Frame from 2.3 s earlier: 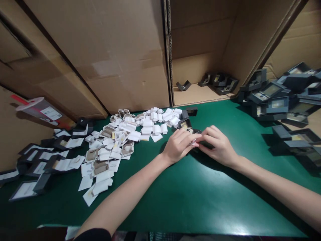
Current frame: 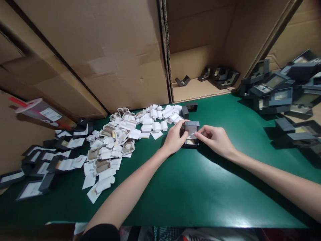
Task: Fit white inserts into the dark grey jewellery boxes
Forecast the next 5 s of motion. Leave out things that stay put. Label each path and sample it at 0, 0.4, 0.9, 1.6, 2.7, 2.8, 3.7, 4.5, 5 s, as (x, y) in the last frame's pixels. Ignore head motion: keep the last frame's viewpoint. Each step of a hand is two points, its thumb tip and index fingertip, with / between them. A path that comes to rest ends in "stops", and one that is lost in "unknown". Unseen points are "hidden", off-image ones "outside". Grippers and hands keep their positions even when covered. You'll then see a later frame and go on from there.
dark grey hinged jewellery box: (192, 133) (189, 134) (189, 135) (190, 135) (189, 136) (191, 137) (194, 138) (196, 135) (199, 132)
left hand: (187, 132)/(191, 123) (184, 132)/(187, 128) (185, 132)/(189, 128) (186, 132)/(191, 128) (186, 133)/(188, 133) (187, 134)/(189, 133) (190, 135)/(190, 136) (194, 142)/(194, 134) (196, 137)/(197, 131)
right hand: (195, 133)/(200, 139) (194, 139)/(193, 140) (194, 141)/(190, 140) (194, 142)/(190, 141) (194, 138)/(193, 140) (194, 137)/(195, 139) (197, 137)/(201, 141) (201, 140)/(200, 137) (201, 136)/(202, 131)

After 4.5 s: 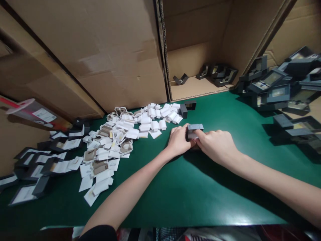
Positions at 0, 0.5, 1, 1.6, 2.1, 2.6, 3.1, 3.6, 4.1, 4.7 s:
dark grey hinged jewellery box: (195, 134) (198, 131) (201, 129) (199, 131) (200, 120) (200, 120) (200, 120) (200, 120) (200, 120) (191, 123)
white card strip insert: (194, 136) (197, 133) (199, 131) (196, 132) hidden hidden hidden hidden (197, 123) hidden
white folded cushion insert: hidden hidden hidden (166, 125) (191, 131) (195, 135) (197, 127) (199, 126) (209, 114) (201, 126)
left hand: (193, 141)/(193, 133) (195, 136)/(195, 129) (160, 125)/(162, 119) (168, 132)/(170, 120) (197, 141)/(194, 122) (203, 145)/(201, 128) (198, 136)/(200, 127) (197, 131)/(196, 130) (193, 137)/(199, 127) (189, 141)/(199, 134)
right hand: (200, 138)/(199, 136) (200, 135)/(200, 129) (203, 132)/(203, 131) (203, 133)/(198, 132) (197, 143)/(197, 128) (198, 146)/(196, 135) (202, 140)/(202, 127) (203, 136)/(204, 127) (211, 123)/(212, 114) (208, 131)/(200, 127)

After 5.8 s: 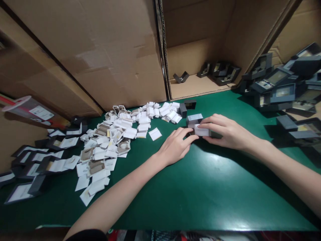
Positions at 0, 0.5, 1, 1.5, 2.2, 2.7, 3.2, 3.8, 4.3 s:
dark grey hinged jewellery box: (194, 125) (192, 126) (193, 126) (194, 127) (193, 132) (195, 131) stops
white folded cushion insert: (202, 131) (200, 130) (197, 131) (194, 134) (191, 136) stops
left hand: (188, 143)/(197, 138) (188, 143)/(196, 138) (188, 144)/(195, 141) (194, 145)/(191, 140) (191, 141)/(191, 134) (191, 141)/(192, 138) (188, 141)/(190, 142) (189, 141)/(190, 140) (191, 141)/(190, 145)
right hand: (205, 136)/(197, 129) (204, 136)/(196, 129) (200, 136)/(191, 129) (201, 135)/(191, 129) (199, 137)/(194, 137) (198, 137)/(193, 135) (198, 138)/(197, 139) stops

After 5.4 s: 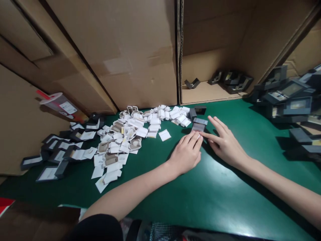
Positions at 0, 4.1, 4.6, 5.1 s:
left hand: (200, 152)/(203, 138) (156, 229)/(162, 214) unknown
right hand: (212, 139)/(199, 133) (205, 149)/(201, 140) (205, 149)/(199, 140) (207, 148)/(199, 140)

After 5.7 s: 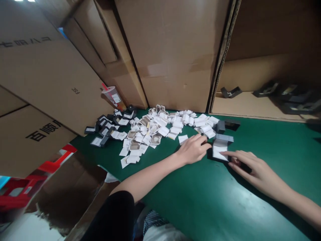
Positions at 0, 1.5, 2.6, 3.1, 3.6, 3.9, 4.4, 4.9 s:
left hand: (203, 145)/(207, 145) (201, 136)/(206, 127) (174, 124)/(183, 118) (181, 129)/(183, 117) (170, 121)/(173, 118) (169, 124)/(168, 119) (168, 125)/(174, 125) (167, 131)/(170, 126)

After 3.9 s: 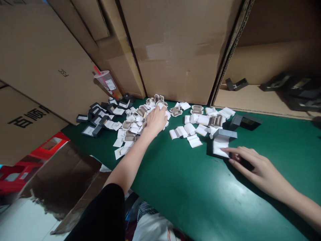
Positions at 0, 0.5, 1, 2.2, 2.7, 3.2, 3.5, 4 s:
dark grey hinged jewellery box: (223, 143) (223, 143) (223, 143) (222, 149) (228, 151) (230, 156) (230, 156) (233, 159)
white folded cushion insert: (220, 149) (220, 149) (220, 149) (222, 158) (229, 156) (231, 158) (230, 159) (233, 163)
flat white square insert: hidden hidden hidden (236, 151) (244, 148) (247, 147) (246, 149) (237, 152)
left hand: (166, 116)/(166, 111) (165, 118)/(172, 117) (164, 124)/(168, 118) (227, 153)/(226, 131) (233, 164)/(232, 139) (232, 168)/(238, 143) (232, 170)/(238, 144) (233, 173)/(239, 143)
right hand: (231, 163)/(222, 151) (231, 162)/(223, 151) (230, 162)/(223, 151) (241, 154)/(241, 160) (248, 153)/(244, 150) (250, 150)/(257, 145) (251, 151)/(248, 142) (244, 159)/(245, 154)

